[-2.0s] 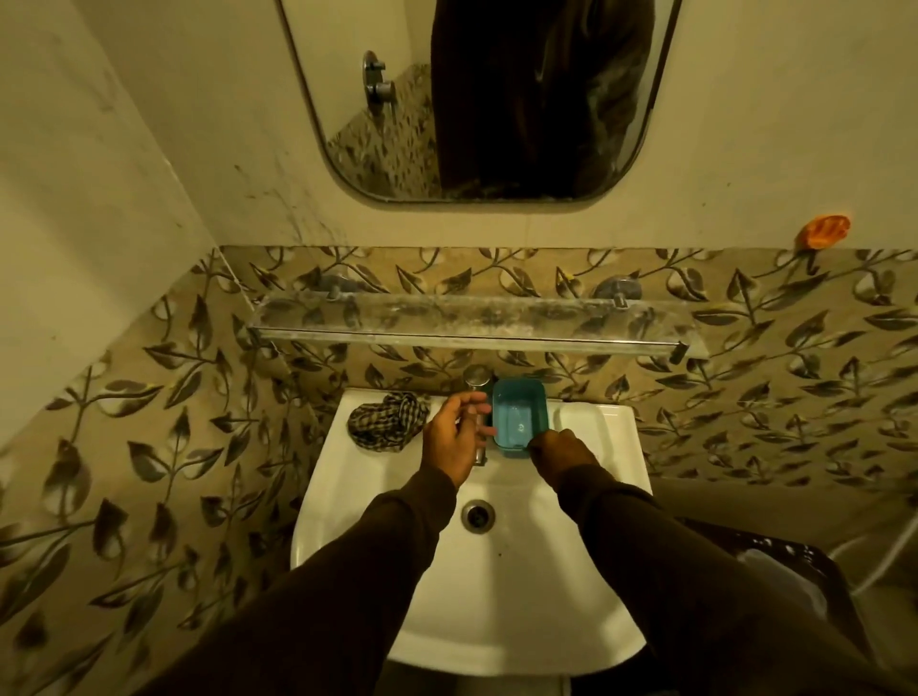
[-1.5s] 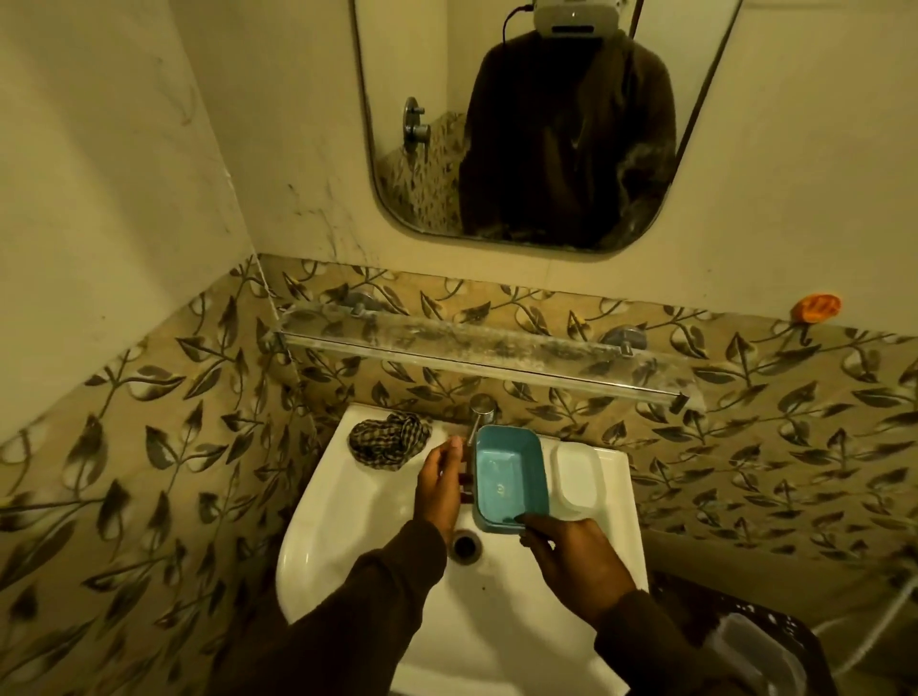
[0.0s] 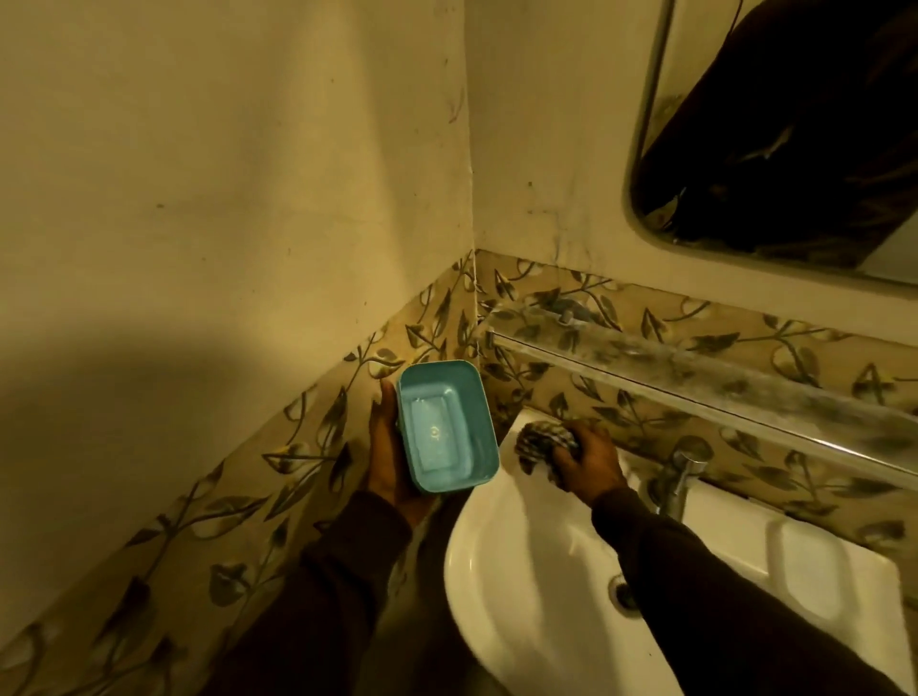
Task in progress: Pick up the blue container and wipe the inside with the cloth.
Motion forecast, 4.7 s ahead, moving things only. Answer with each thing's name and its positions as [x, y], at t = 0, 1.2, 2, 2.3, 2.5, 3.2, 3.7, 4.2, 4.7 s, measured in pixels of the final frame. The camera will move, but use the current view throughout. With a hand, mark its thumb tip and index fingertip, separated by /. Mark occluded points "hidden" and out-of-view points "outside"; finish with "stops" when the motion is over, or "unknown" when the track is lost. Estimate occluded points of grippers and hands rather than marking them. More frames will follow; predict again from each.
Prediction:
blue plastic container: [446, 426] [760, 501] [771, 495] [764, 475] [743, 457] [762, 475] [757, 472] [772, 464] [796, 434]
checkered cloth: [546, 448] [777, 479] [787, 459] [776, 441] [757, 472] [752, 514] [754, 477] [776, 454] [826, 437]
left hand: [408, 385]/[441, 394] [712, 421]/[807, 462] [734, 428]/[823, 478] [727, 403]/[819, 440] [710, 385]/[797, 421] [731, 406]/[810, 456] [727, 405]/[813, 445] [729, 386]/[823, 429] [754, 348]/[832, 395]
right hand: [552, 447]/[560, 430] [763, 493]/[746, 463] [742, 483]/[756, 452] [747, 478]/[745, 409] [771, 514]/[732, 452] [765, 539]/[716, 494] [743, 501]/[721, 443] [756, 492]/[748, 424] [781, 496]/[787, 430]

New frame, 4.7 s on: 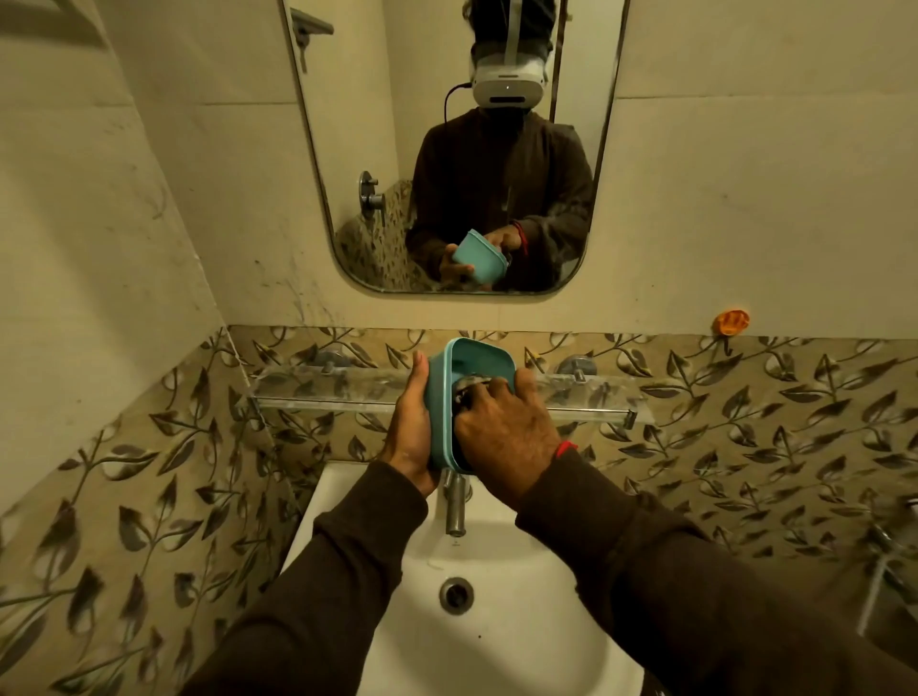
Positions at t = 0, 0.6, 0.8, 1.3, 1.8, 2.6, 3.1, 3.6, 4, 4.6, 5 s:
blue plastic container: [470, 405] [467, 421] [457, 399] [458, 393] [460, 410] [463, 404] [473, 406] [495, 404] [487, 397] [489, 407] [480, 394]
checkered cloth: [469, 399] [458, 469] [461, 448] [443, 384] [443, 412] [458, 436] [461, 404] [479, 404] [482, 402] [493, 448] [485, 438]
left hand: [422, 354]/[479, 372] [415, 361]/[480, 378] [406, 350]/[474, 363] [405, 357]/[467, 354] [410, 363]/[467, 366] [411, 351]/[479, 370] [442, 363]/[499, 378] [459, 359]/[521, 373] [430, 343]/[485, 356] [438, 345]/[498, 367] [422, 341]/[491, 359]
right hand: [457, 448]/[453, 402] [448, 446]/[431, 458] [443, 413]/[420, 422] [434, 392]/[427, 354] [432, 415]/[413, 380] [451, 435]/[430, 402] [450, 375]/[436, 352] [465, 366]/[465, 345] [494, 419]/[488, 367] [492, 439]/[482, 428] [466, 403]/[444, 413]

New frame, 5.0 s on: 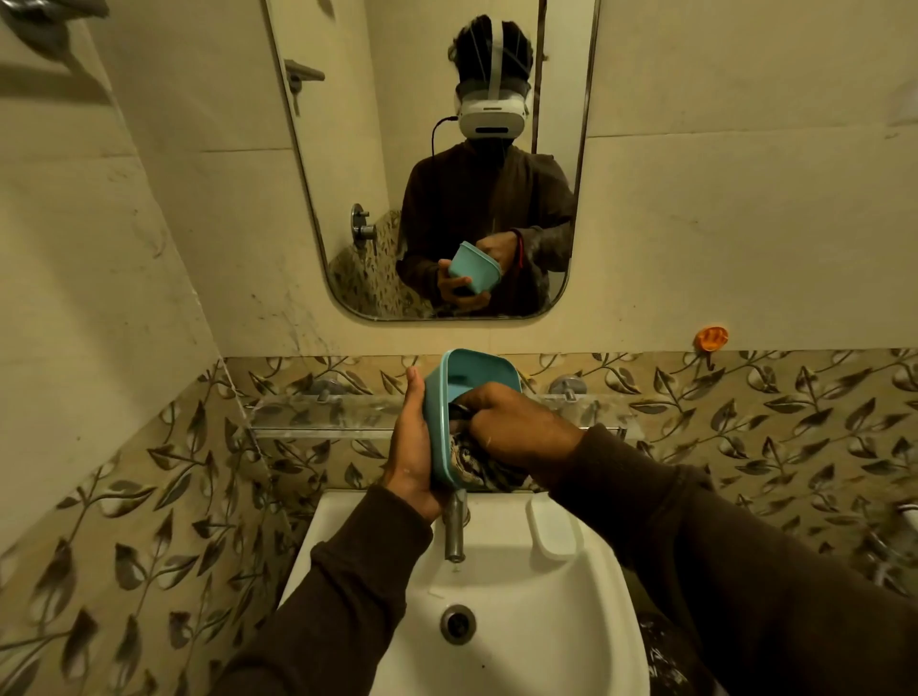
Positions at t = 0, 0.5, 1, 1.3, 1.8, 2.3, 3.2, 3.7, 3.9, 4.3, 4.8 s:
blue plastic container: [472, 416] [448, 401] [448, 422] [466, 426] [463, 417] [470, 430] [467, 414] [465, 407] [465, 405] [484, 422] [478, 422]
checkered cloth: [478, 459] [441, 387] [436, 459] [455, 430] [446, 429] [470, 438] [463, 455] [455, 388] [465, 450] [469, 408] [482, 426]
left hand: [415, 368]/[481, 382] [389, 364]/[453, 367] [394, 373]/[466, 382] [405, 382]/[478, 385] [401, 365]/[472, 378] [415, 367]/[479, 384] [408, 346]/[474, 369] [409, 354]/[472, 361] [409, 354]/[482, 374] [438, 370]/[493, 384] [418, 366]/[478, 378]
right hand: [458, 426]/[437, 437] [430, 437]/[408, 370] [445, 465]/[409, 435] [455, 424]/[436, 389] [433, 432]/[414, 410] [466, 443]/[445, 401] [452, 435]/[426, 413] [457, 361]/[437, 349] [450, 426]/[428, 428] [460, 389]/[452, 369] [475, 457]/[454, 382]

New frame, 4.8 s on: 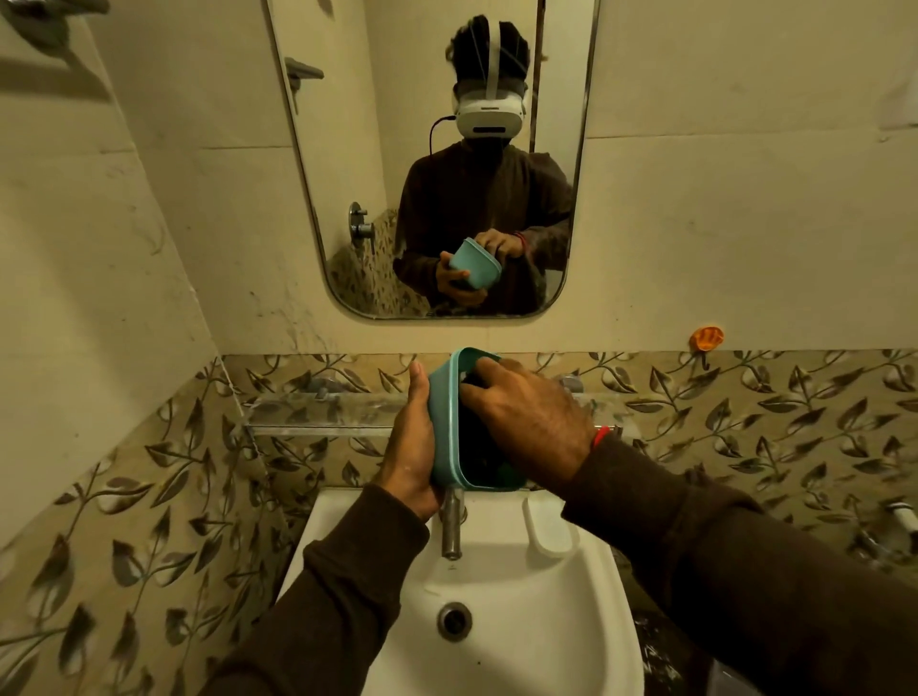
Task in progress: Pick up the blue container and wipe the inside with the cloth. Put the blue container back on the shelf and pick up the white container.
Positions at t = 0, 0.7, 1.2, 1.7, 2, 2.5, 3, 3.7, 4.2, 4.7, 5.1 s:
blue plastic container: [476, 419] [455, 432] [464, 432] [482, 441] [474, 440] [465, 447] [416, 420] [412, 410] [420, 405] [345, 377] [341, 392]
checkered cloth: [480, 423] [464, 477] [465, 405] [469, 443] [485, 447] [475, 493] [518, 343] [517, 443] [488, 484] [441, 430] [521, 493]
left hand: [417, 364]/[476, 376] [397, 374]/[458, 391] [403, 382]/[467, 386] [422, 394]/[480, 401] [413, 386]/[462, 395] [410, 381]/[457, 394] [354, 391]/[416, 383] [347, 390]/[399, 373] [346, 406]/[367, 391] [297, 380]/[304, 385] [299, 382]/[299, 387]
right hand: [473, 454]/[453, 379] [442, 456]/[431, 446] [468, 379]/[463, 368] [456, 416]/[444, 395] [470, 447]/[455, 388] [463, 496]/[434, 461] [547, 336]/[513, 307] [521, 380]/[513, 394] [460, 408]/[457, 410] [421, 366]/[420, 384] [494, 437]/[492, 455]

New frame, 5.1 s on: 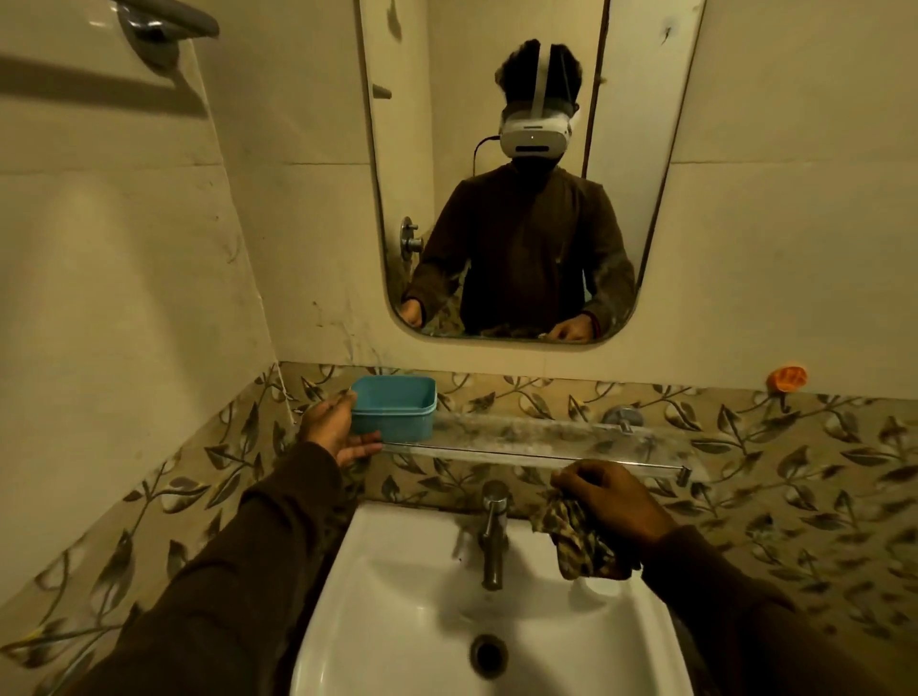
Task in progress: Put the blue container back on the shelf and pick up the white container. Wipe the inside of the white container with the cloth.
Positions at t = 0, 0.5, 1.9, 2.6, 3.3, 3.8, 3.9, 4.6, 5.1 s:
checkered cloth: [582, 534] [636, 592] [583, 637] [510, 493] [527, 486] [538, 475] [536, 474] [532, 523] [534, 470]
small white container: [606, 571] [606, 571] [543, 548] [529, 539] [546, 523] [541, 510] [540, 506] [530, 490] [537, 478]
left hand: [354, 395]/[352, 400] [383, 399]/[391, 394] [504, 498]/[550, 519] [500, 479]/[542, 478] [510, 464]/[562, 471] [506, 447]/[555, 451] [509, 442]/[559, 447] [501, 438]/[555, 442] [494, 422]/[538, 413]
right hand: [555, 470]/[552, 489] [632, 541]/[627, 554] [554, 564]/[546, 552] [519, 505]/[522, 456] [522, 491]/[531, 451] [532, 497]/[537, 457] [530, 496]/[537, 450] [535, 521]/[515, 491] [535, 492]/[532, 438]

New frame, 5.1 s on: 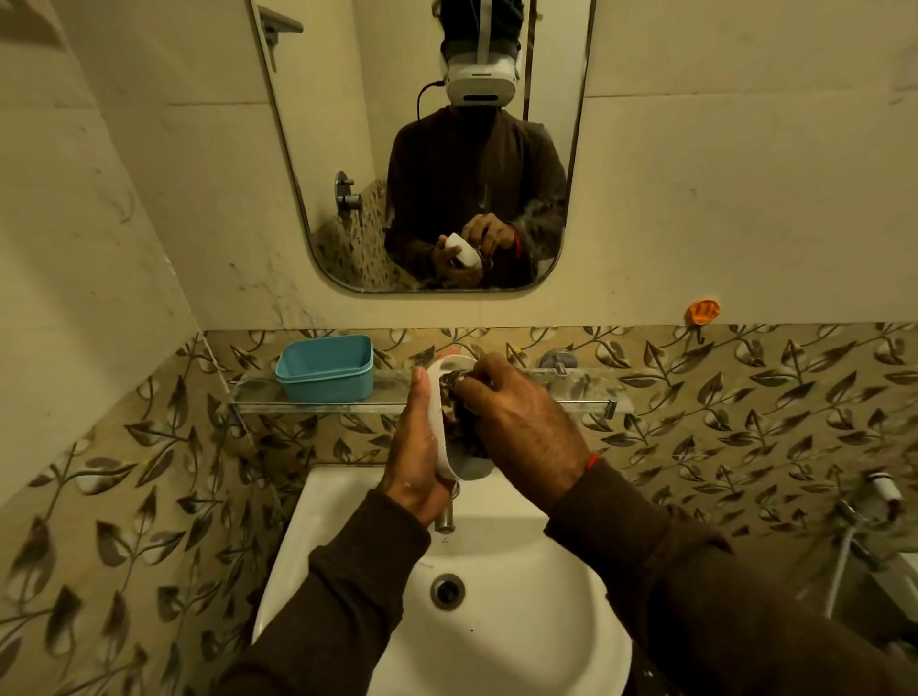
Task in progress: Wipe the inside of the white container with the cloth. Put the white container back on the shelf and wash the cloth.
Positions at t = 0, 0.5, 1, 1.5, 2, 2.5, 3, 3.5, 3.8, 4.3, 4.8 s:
checkered cloth: [460, 413] [450, 450] [465, 378] [451, 440] [465, 411] [457, 414] [531, 390] [521, 460] [528, 451] [518, 462] [519, 505]
small white container: [459, 419] [441, 403] [467, 423] [453, 397] [463, 423] [440, 376] [421, 387] [468, 376] stops
left hand: [420, 370]/[465, 359] [397, 362]/[442, 345] [424, 368]/[467, 363] [411, 358]/[472, 357] [426, 364]/[468, 362] [407, 352]/[452, 334] [388, 365]/[376, 346] [430, 378]/[421, 356] [448, 374]/[427, 355] [431, 373]/[416, 344] [490, 475]/[520, 483]
right hand: [462, 434]/[457, 383] [439, 442]/[426, 428] [469, 364]/[474, 342] [456, 437]/[442, 419] [462, 399]/[453, 353] [460, 400]/[455, 373] [568, 327]/[537, 342] [499, 399]/[499, 373] [501, 396]/[498, 383] [505, 427]/[521, 396] [507, 461]/[503, 458]

